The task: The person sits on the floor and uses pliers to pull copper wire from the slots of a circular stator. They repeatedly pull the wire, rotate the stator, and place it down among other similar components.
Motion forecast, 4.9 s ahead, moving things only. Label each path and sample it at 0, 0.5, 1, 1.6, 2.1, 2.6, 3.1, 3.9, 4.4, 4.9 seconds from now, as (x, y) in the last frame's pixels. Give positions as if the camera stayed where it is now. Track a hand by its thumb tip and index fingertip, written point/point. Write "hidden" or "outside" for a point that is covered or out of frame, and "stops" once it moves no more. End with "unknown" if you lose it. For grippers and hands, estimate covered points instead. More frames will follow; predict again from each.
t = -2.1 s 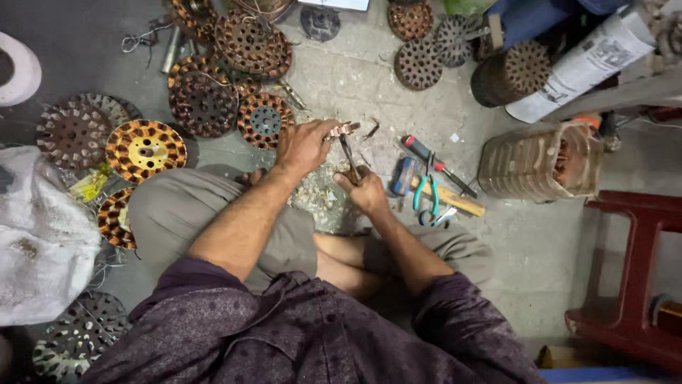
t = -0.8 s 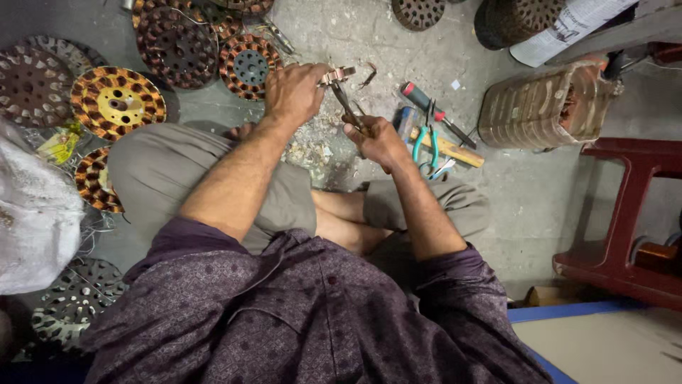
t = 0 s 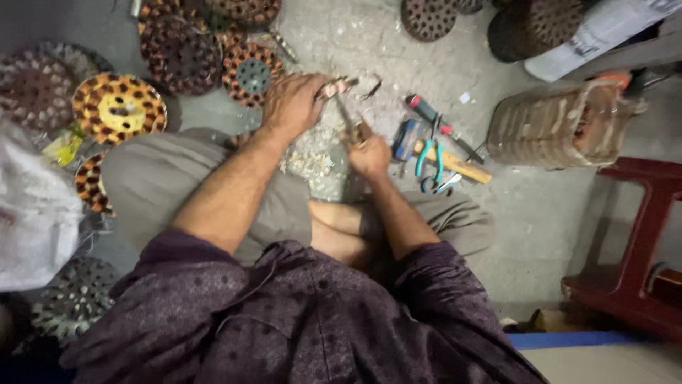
right hand: (335, 133)/(353, 134) (343, 137)/(350, 150) (343, 148)/(340, 136) (332, 139)/(344, 140) (335, 130)/(352, 129) (345, 139)/(343, 128) (343, 143)/(345, 133) (334, 128)/(349, 129) (340, 141)/(340, 145) (341, 146)/(349, 155)

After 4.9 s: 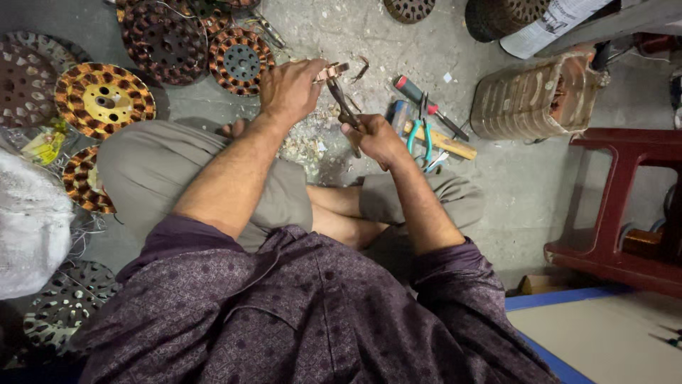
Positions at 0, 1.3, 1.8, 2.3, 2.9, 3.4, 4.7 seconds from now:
right hand: (341, 127)/(348, 135) (349, 113)/(358, 131) (346, 126)/(351, 134) (343, 117)/(354, 116) (334, 116)/(350, 115) (344, 133)/(342, 120) (339, 120)/(360, 119)

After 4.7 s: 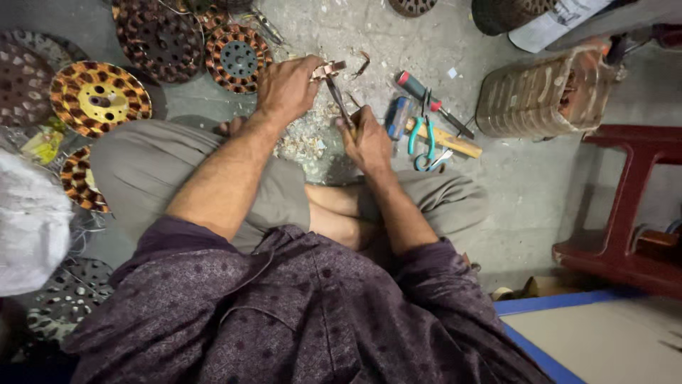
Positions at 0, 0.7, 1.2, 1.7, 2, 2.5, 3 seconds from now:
gray stator with copper windings: (317, 73) (318, 46) (302, 43) (300, 34) (306, 36) (319, 47) (334, 66)
yellow-handled pliers: (343, 111) (336, 142) stops
teal-handled pliers: (423, 126) (423, 126) (418, 118) (422, 107) (374, 129) (365, 111) (347, 144)
left hand: (317, 84)/(320, 61) (311, 46)/(289, 37) (304, 46)/(296, 28) (306, 37)/(301, 22) (311, 41)/(280, 33) (325, 56)/(318, 32) (332, 67)/(336, 46)
right hand: (335, 119)/(357, 117) (373, 132)/(387, 128) (411, 114)/(433, 109) (426, 103)/(413, 107) (372, 129)/(363, 128) (362, 114)/(358, 119) (364, 132)/(346, 163)

